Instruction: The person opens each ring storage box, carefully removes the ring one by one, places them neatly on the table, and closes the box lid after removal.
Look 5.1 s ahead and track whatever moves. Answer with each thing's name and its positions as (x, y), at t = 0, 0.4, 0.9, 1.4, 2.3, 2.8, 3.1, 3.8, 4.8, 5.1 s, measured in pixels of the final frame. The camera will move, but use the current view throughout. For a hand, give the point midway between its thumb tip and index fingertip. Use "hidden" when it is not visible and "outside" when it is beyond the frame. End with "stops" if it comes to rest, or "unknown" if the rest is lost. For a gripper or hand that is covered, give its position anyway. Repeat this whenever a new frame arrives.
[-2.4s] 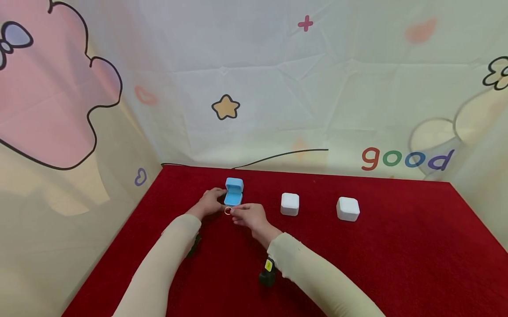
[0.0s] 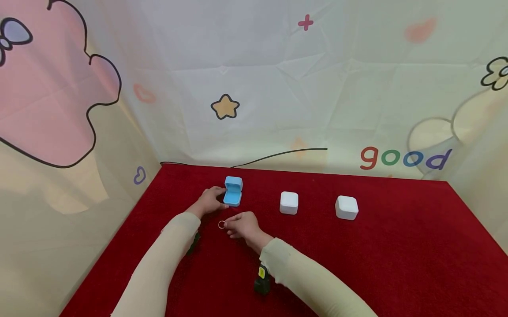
right hand: (229, 220) (228, 220) (228, 222) (228, 222) (228, 222) (228, 222) (229, 222) (228, 222) (231, 211) (234, 206)

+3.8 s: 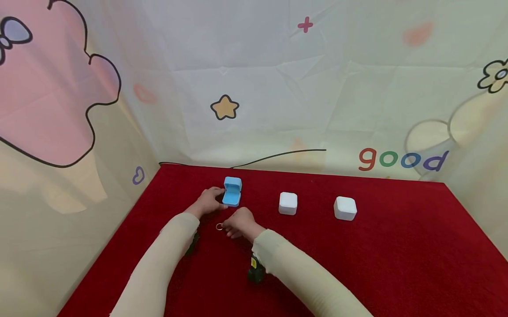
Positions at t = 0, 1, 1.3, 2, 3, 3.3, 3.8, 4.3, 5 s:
right hand: (227, 222) (230, 212) (233, 206) (241, 190) (247, 180) (246, 179) (244, 178) stops

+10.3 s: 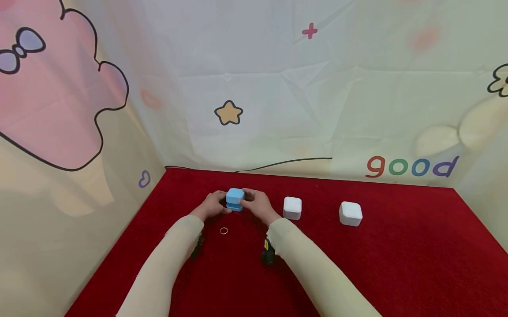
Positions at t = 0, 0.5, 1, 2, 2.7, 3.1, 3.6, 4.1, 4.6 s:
right hand: (244, 192) (244, 193) (244, 194) (244, 195) (244, 196) (244, 196) (244, 196) (246, 197) (252, 199)

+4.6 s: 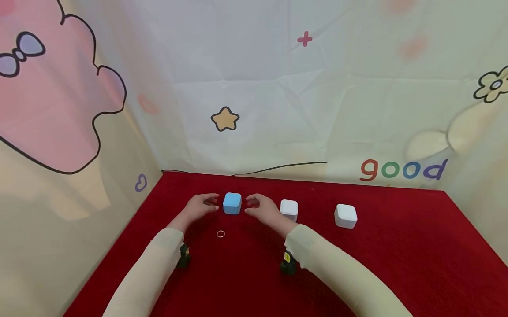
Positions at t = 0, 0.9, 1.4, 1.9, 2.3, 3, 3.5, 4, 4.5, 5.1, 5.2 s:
left hand: (224, 199) (223, 197) (240, 199) (252, 198) (262, 200) (273, 200) (279, 200) (282, 202) (283, 204) stops
right hand: (249, 202) (260, 203) (272, 207) (283, 208) (292, 207) (303, 200) (305, 201) (304, 202) (299, 203) stops

